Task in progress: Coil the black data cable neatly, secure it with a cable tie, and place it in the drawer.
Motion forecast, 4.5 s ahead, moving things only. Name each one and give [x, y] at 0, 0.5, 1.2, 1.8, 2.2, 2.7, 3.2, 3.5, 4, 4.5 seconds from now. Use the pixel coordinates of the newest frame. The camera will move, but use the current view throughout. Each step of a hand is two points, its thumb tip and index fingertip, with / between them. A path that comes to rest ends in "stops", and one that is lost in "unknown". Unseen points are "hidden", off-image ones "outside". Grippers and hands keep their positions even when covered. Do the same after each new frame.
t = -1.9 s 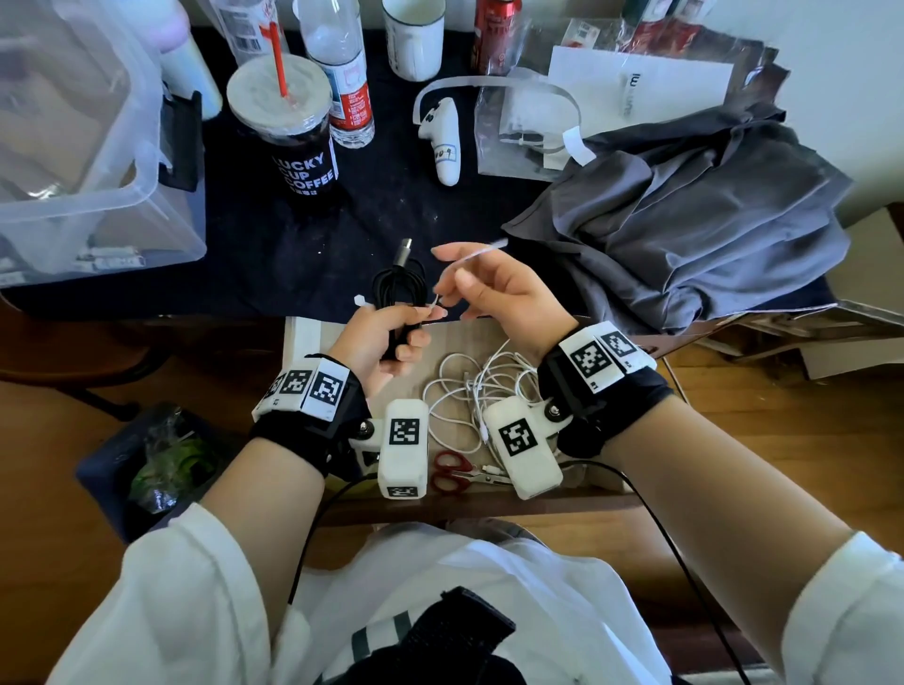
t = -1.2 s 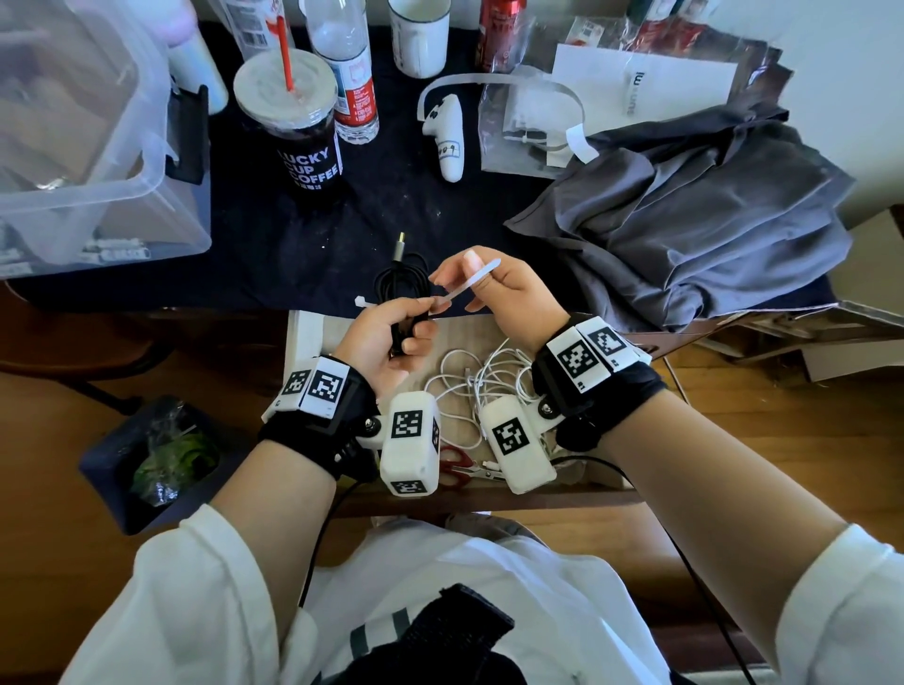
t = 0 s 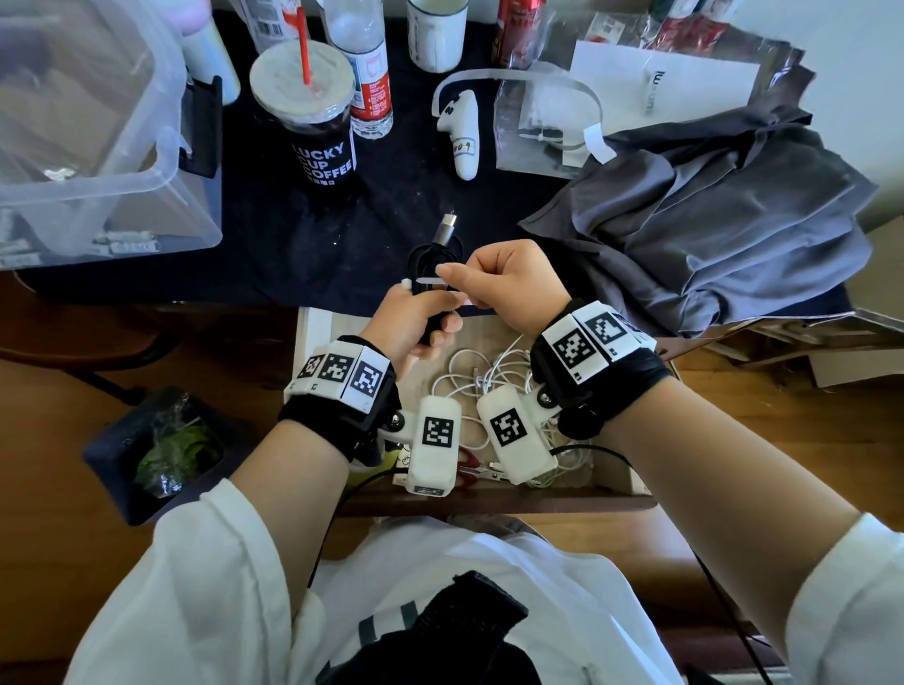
black data cable: [431, 275] [435, 277] [441, 278] [439, 276] [439, 278] [452, 295] [453, 310] [458, 317] [430, 294] [414, 269]
white cable tie: [428, 281] [425, 284] [431, 285] [432, 282] [430, 286] [422, 283] [431, 290] [455, 317] [435, 307] [461, 291]
left hand: [458, 296]/[463, 305] [460, 303]/[460, 311] [466, 301]/[468, 311] [469, 300]/[477, 310] [466, 304]/[476, 314] [470, 312]/[473, 318] [465, 324]/[458, 331] [456, 346]/[444, 351] [442, 329]/[451, 329] [440, 277]/[444, 281]
right hand: [439, 263]/[479, 297] [435, 266]/[472, 300] [443, 267]/[480, 299] [446, 263]/[483, 296] [441, 270]/[479, 300] [425, 276]/[460, 289] [431, 282]/[436, 297] [429, 284]/[437, 294] [461, 286]/[468, 297] [495, 277]/[494, 291]

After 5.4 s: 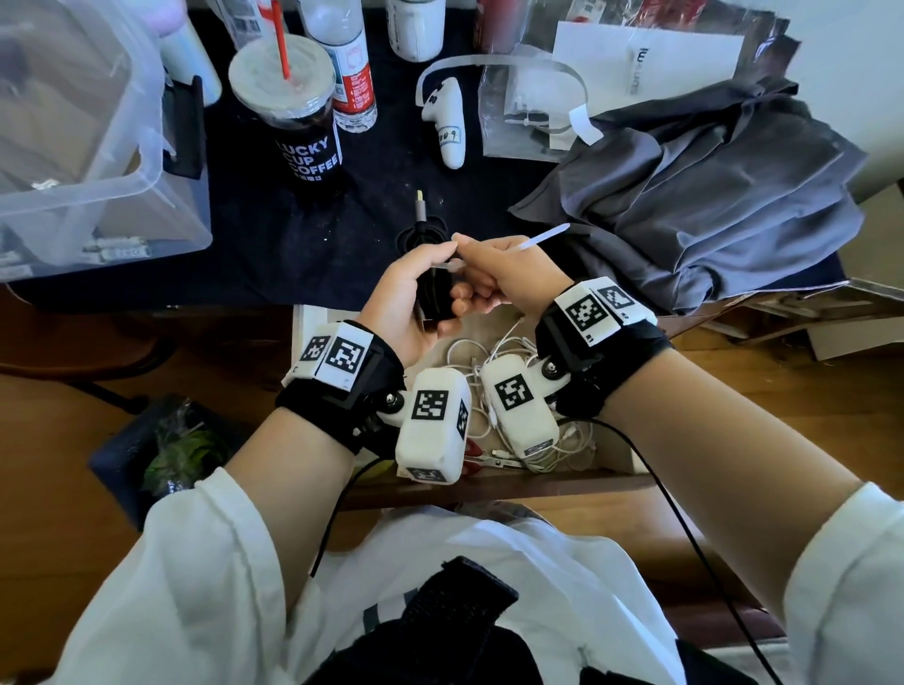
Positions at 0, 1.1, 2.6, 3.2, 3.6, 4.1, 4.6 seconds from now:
black data cable: [429, 271] [441, 261] [459, 261] [452, 257] [458, 263] [457, 261] [471, 295]
white cable tie: [523, 244] [486, 251] [479, 265] [471, 268] [472, 273] [480, 282] [485, 299]
left hand: [454, 245]/[479, 280] [447, 255]/[474, 263] [460, 272]/[487, 255] [452, 268]/[445, 251] [469, 274]/[464, 261] [468, 276]/[476, 259] [467, 286]/[463, 283]
right hand: [451, 232]/[484, 278] [484, 235]/[482, 235] [479, 249]/[493, 249] [487, 247]/[471, 254] [481, 263]/[490, 247] [470, 261]/[463, 248] [475, 266]/[475, 264]

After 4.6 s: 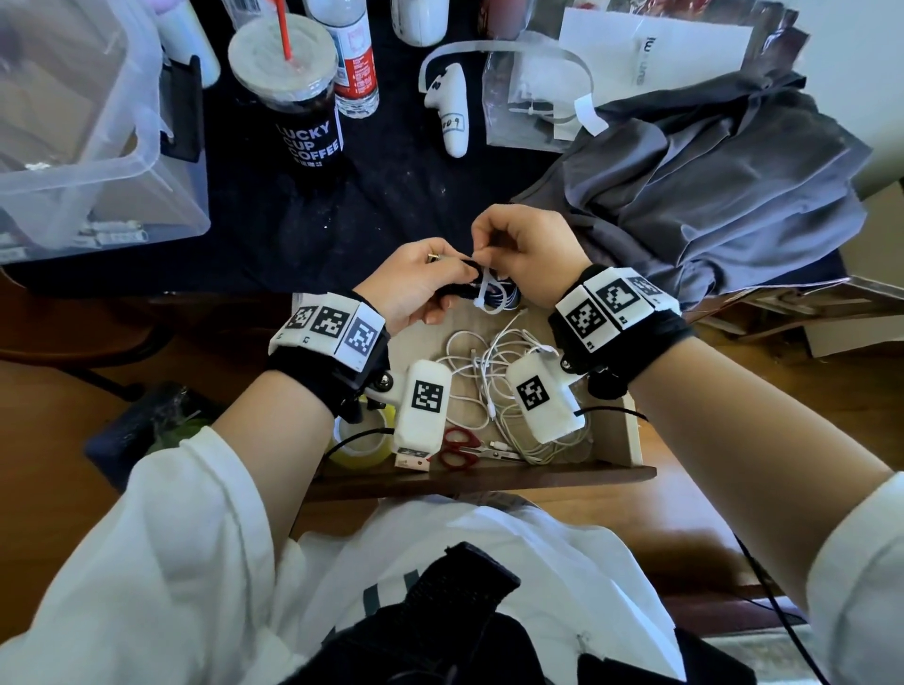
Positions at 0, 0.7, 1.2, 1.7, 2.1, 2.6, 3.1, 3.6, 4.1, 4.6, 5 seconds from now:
black data cable: [473, 285] [409, 296] [389, 337] [394, 359] [438, 360] [549, 369] [554, 363] [518, 341] [483, 367] [472, 395] [467, 374]
white cable tie: [487, 290] [407, 300] [414, 362] [449, 410] [491, 403] [562, 416] [559, 413] [530, 398] [503, 417] [478, 431] [480, 411]
red-handled scissors: [472, 449] [472, 449] [472, 449] [472, 449] [472, 449] [474, 451] [463, 448] [395, 366] stops
small white and red box: [412, 460] [412, 460] [412, 460] [412, 460] [412, 460] [412, 460] [412, 460] [412, 460] [412, 460] [419, 447] [418, 440]
left hand: [470, 275]/[465, 272] [390, 295]/[404, 303] [404, 353]/[425, 375] [382, 405]/[379, 384] [398, 396]/[401, 382] [472, 430]/[476, 437] [467, 418]/[456, 425] [384, 377]/[386, 386] [380, 394]/[381, 382] [418, 422]/[426, 418] [417, 426]/[428, 425]
right hand: [477, 256]/[478, 254] [499, 303]/[514, 294] [420, 371]/[414, 358] [432, 381]/[438, 381] [472, 384]/[479, 379] [536, 401]/[542, 399] [529, 395]/[533, 398] [502, 379]/[506, 380] [472, 406]/[477, 403] [451, 431]/[473, 441] [461, 405]/[470, 408]

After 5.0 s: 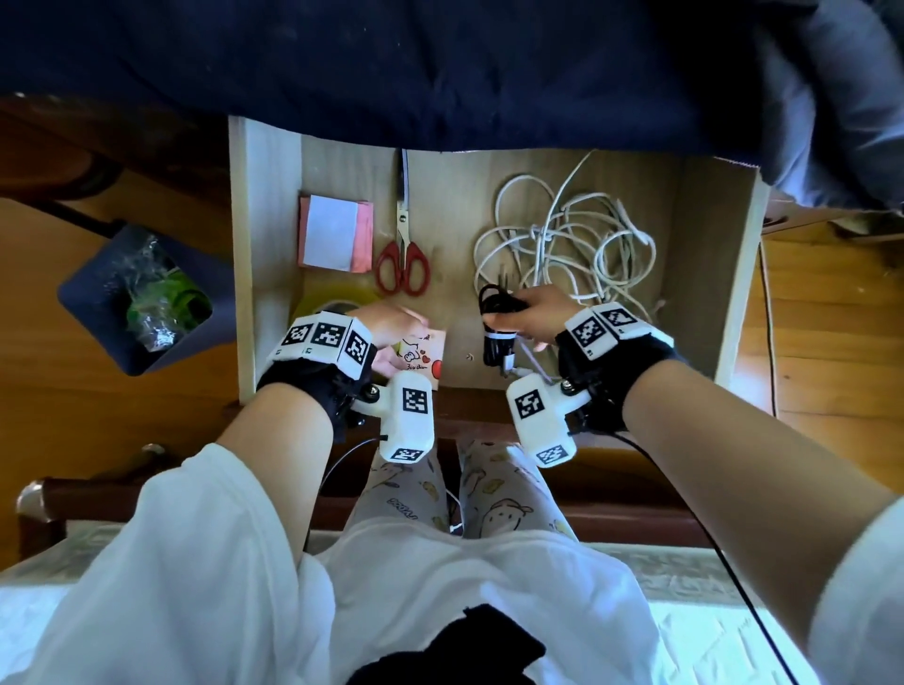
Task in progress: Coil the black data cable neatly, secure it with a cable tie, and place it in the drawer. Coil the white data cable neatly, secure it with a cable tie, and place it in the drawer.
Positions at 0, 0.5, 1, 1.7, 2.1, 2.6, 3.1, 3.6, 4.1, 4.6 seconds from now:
black data cable: [499, 325] [455, 340] [483, 430] stops
white cable tie: [508, 336] [461, 349] [463, 355] [466, 364] stops
white data cable: [565, 250] [565, 250] [565, 250] [593, 252] [679, 247] hidden outside outside outside hidden
small white and red box: [421, 353] [421, 356] hidden hidden [420, 375] stops
left hand: [420, 338]/[434, 340] [419, 334]/[430, 328] [506, 269]/[517, 260] [510, 221]/[547, 211] outside outside unknown
right hand: [483, 317]/[494, 323] [459, 350]/[465, 347] [554, 295]/[549, 274] [589, 298]/[589, 278] [641, 180]/[624, 189] unknown

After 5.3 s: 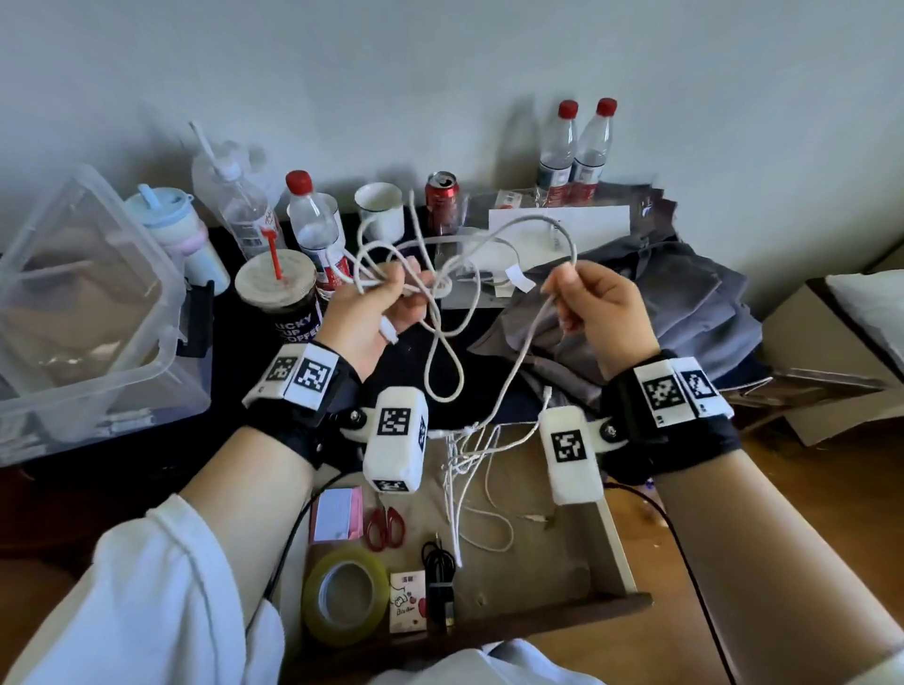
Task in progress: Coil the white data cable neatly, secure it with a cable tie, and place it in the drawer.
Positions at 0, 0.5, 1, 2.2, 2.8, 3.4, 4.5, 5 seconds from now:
white data cable: [445, 290] [429, 306] [421, 307] [448, 350] [453, 350] [463, 369] [462, 410] [459, 400]
left hand: [401, 266]/[418, 271] [346, 264]/[405, 278] [359, 275]/[400, 298] [443, 342]/[453, 348] [458, 355]/[459, 374] [451, 365]/[454, 386] [447, 381]/[447, 404] [434, 372]/[437, 395]
right hand: [558, 265]/[545, 294] [574, 285]/[557, 303] [546, 280]/[523, 278] [476, 320]/[486, 316] [458, 284]/[481, 274] [530, 207]/[520, 219] [467, 352]/[453, 319] [524, 291]/[526, 296]

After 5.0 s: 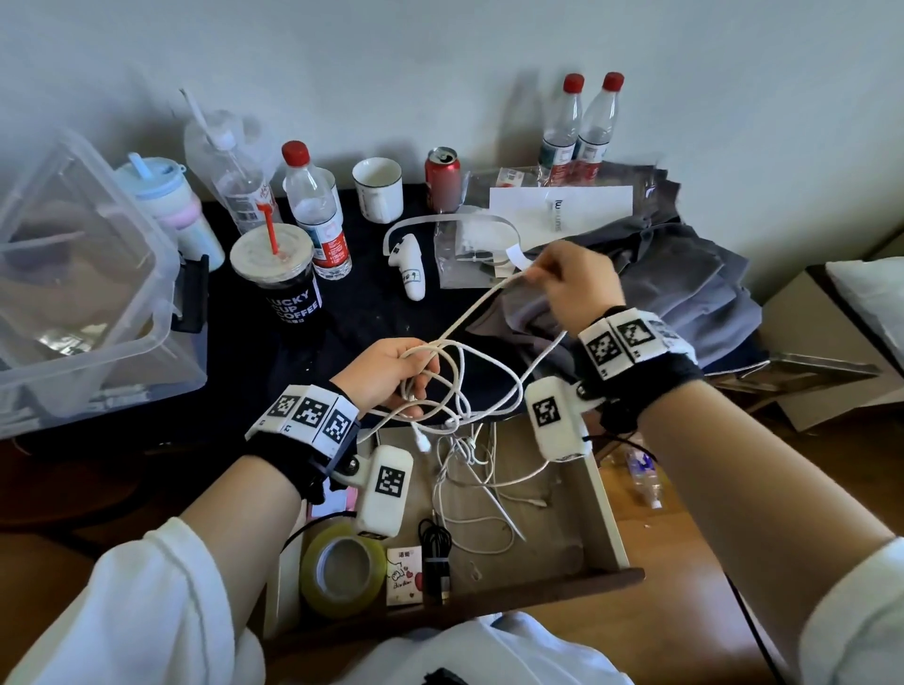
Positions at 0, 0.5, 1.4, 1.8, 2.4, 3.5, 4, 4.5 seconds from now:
white data cable: [459, 379] [464, 374] [453, 354] [435, 310] [436, 331] [518, 372] [476, 363] [474, 334]
left hand: [433, 349]/[436, 373] [450, 340]/[454, 363] [417, 311]/[432, 326] [384, 263]/[400, 285] [402, 287]/[413, 300] [435, 316]/[462, 318] [396, 291]/[414, 296] [435, 358]/[442, 340]
right hand: [526, 269]/[528, 274] [492, 300]/[496, 300] [517, 357]/[512, 348] [501, 309]/[488, 342] [489, 319]/[481, 312] [529, 330]/[507, 295] [476, 359]/[470, 375] [500, 297]/[484, 319]

